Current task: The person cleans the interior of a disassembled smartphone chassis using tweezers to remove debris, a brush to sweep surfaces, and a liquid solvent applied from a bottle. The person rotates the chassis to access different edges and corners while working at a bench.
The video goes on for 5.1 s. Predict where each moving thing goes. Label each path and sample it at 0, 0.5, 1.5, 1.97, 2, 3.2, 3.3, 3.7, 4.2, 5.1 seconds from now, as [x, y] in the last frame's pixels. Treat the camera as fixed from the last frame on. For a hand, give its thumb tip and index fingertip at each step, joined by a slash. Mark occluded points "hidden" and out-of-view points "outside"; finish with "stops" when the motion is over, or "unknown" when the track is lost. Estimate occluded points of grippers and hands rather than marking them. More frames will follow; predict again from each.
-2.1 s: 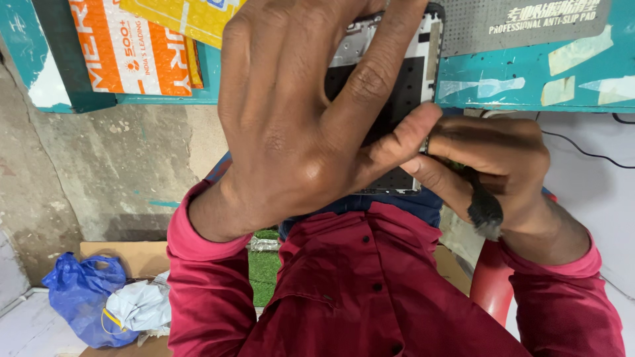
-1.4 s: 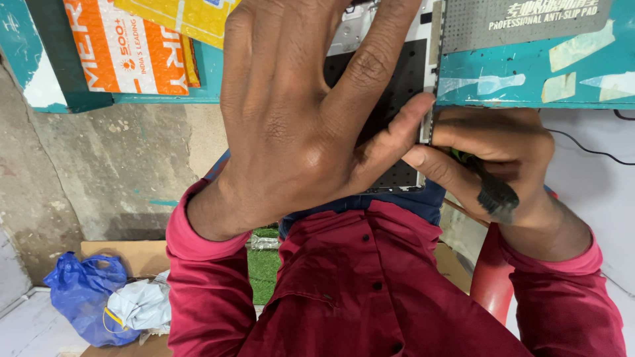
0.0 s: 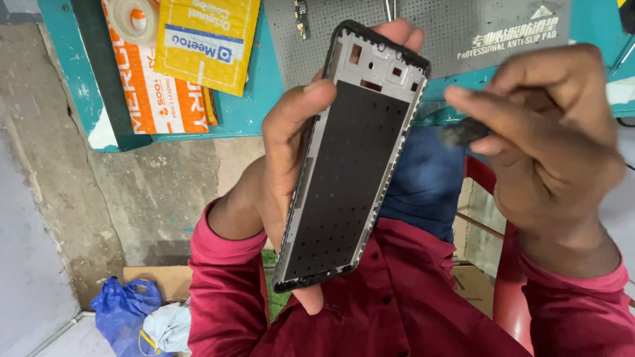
smartphone chassis: [349, 159] [349, 166] [353, 162] [345, 166] [345, 167] [359, 134] [356, 131] [349, 130] [332, 151] [336, 170]
black and green toothbrush: [551, 114] [521, 139] [524, 129] [517, 142] [512, 143] [490, 123] [510, 112] [523, 86] [530, 119] [518, 117]
left hand: [310, 314]/[316, 86] [312, 313]/[332, 95] [334, 193]/[365, 89] [266, 292]/[350, 115] [266, 291]/[351, 115] [334, 150]/[373, 59] [345, 138]/[372, 57] [356, 153]/[370, 69] [341, 157]/[341, 73] [272, 294]/[331, 127]
right hand: [474, 131]/[478, 117] [439, 177]/[438, 167] [435, 147]/[442, 144] [438, 177]/[446, 169] [433, 178]/[442, 172] [413, 176]/[395, 180] [411, 155]/[413, 153] [399, 154]/[386, 158] [471, 120]/[463, 129] [457, 126]/[460, 121]

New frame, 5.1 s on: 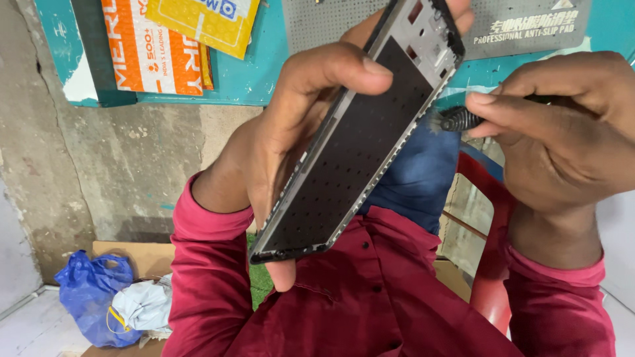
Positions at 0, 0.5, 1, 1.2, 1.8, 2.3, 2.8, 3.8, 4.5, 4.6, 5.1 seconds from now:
smartphone chassis: [363, 137] [357, 147] [356, 153] [355, 149] [355, 147] [333, 147] [336, 140] [347, 138] [342, 130] [341, 129] [344, 135]
black and green toothbrush: [544, 102] [531, 105] [485, 127] [481, 130] [476, 137] [469, 148] [469, 149] [481, 140] [510, 126] [518, 123] [546, 117]
left hand: [274, 274]/[373, 79] [282, 289]/[381, 116] [382, 255]/[451, 51] [340, 268]/[413, 81] [279, 288]/[364, 134] [253, 300]/[351, 101] [239, 282]/[371, 61] [257, 281]/[351, 84] [238, 276]/[342, 82] [238, 274]/[335, 92] [257, 255]/[332, 119]
right hand: [477, 109]/[481, 104] [476, 119]/[479, 109] [415, 139]/[427, 132] [412, 157]/[431, 136] [404, 170]/[405, 161] [392, 191]/[372, 178] [391, 192]/[380, 177] [401, 179]/[378, 170] [411, 155]/[391, 151] [414, 149]/[396, 147] [437, 127]/[428, 117]

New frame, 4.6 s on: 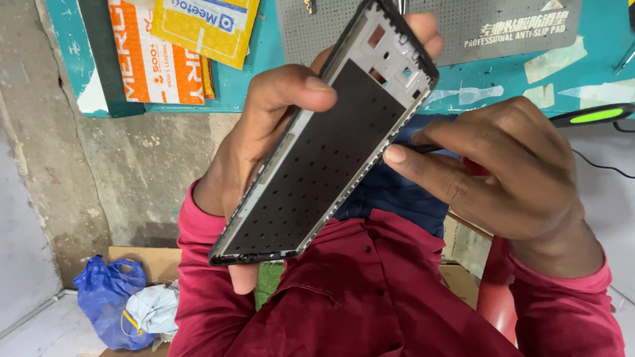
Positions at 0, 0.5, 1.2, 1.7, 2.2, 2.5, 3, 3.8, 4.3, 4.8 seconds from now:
smartphone chassis: [325, 144] [328, 149] [345, 151] [327, 158] [336, 143] [371, 166] [347, 160] [347, 149] [342, 153] [342, 152]
black and green toothbrush: [504, 133] [526, 128] [518, 135] [556, 125] [532, 118] [537, 115] [559, 148] [554, 130] [566, 127] [569, 123]
left hand: [233, 278]/[315, 112] [249, 260]/[315, 135] [244, 275]/[344, 115] [331, 103]/[407, 54] [338, 158]/[407, 73] [340, 166]/[397, 78] [350, 180]/[373, 102] [345, 165]/[374, 85] [342, 169]/[360, 100] [343, 174]/[362, 102]
right hand: [406, 157]/[386, 156] [429, 135]/[416, 127] [414, 161]/[410, 141] [482, 114]/[496, 111] [492, 112]/[507, 131] [498, 100]/[518, 122] [498, 137]/[497, 137] [510, 114]/[506, 124] [519, 97]/[525, 101] [511, 109]/[531, 105]

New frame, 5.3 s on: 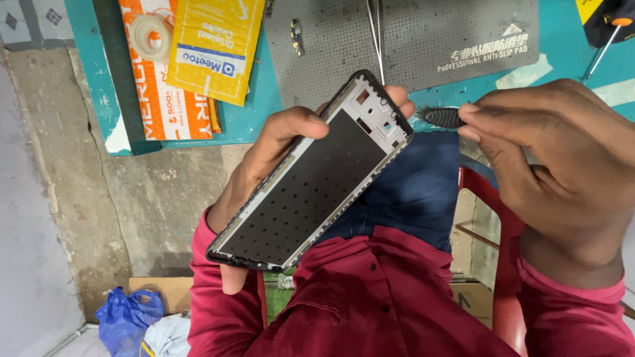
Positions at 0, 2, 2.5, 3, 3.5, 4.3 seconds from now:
smartphone chassis: [311, 180] [281, 108] [286, 103] [284, 101] [283, 101] [278, 98]
black and green toothbrush: [536, 119] outside stops
left hand: [316, 188]/[328, 129] [339, 193]/[222, 58] [341, 196]/[219, 53] [340, 195]/[216, 52] [340, 195]/[216, 51] [341, 190]/[212, 52]
right hand: [469, 120]/[478, 117] outside outside outside outside outside

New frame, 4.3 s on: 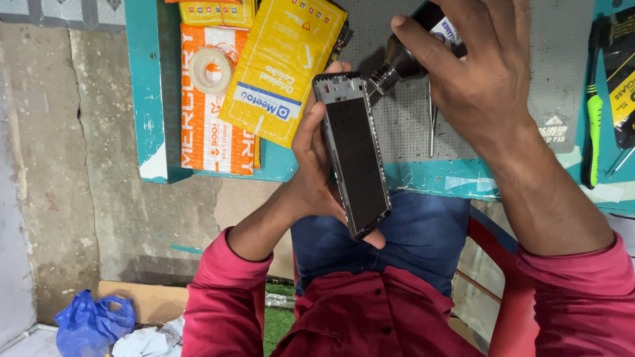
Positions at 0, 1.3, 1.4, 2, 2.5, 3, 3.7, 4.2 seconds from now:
smartphone chassis: [353, 156] [338, 148] [338, 147] [325, 141] [316, 137] [311, 132] [292, 131] [287, 134]
dark cleaner bottle with needle tip: [425, 42] [417, 71] [417, 72] [411, 80] [406, 87] [412, 93] [416, 99] [421, 98]
left hand: [383, 246]/[314, 108] [379, 240]/[291, 108] [381, 239]/[291, 108] [382, 227]/[276, 106] [381, 222]/[261, 106] [385, 215]/[257, 109] [376, 211]/[235, 128] [377, 207]/[225, 135]
right hand: [441, 39]/[406, 30] [429, 66]/[393, 67] [428, 65]/[393, 69] [420, 85]/[393, 83] [408, 93]/[387, 90] [394, 93]/[383, 96] [408, 99]/[392, 106] [406, 97]/[394, 107]

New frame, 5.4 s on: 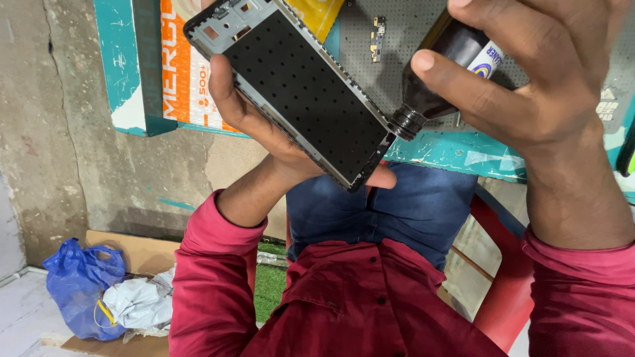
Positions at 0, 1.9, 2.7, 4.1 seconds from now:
smartphone chassis: [292, 89] [363, 163] [302, 202] [262, 192]
dark cleaner bottle with needle tip: [456, 61] [512, 5] [491, 15] [480, 45]
left hand: [393, 181]/[221, 89] [399, 189]/[322, 202] [168, 247]/[224, 161] [113, 279]/[147, 176]
right hand: [437, 68]/[424, 74] [534, 10]/outside [552, 12]/outside [511, 32]/[471, 39]

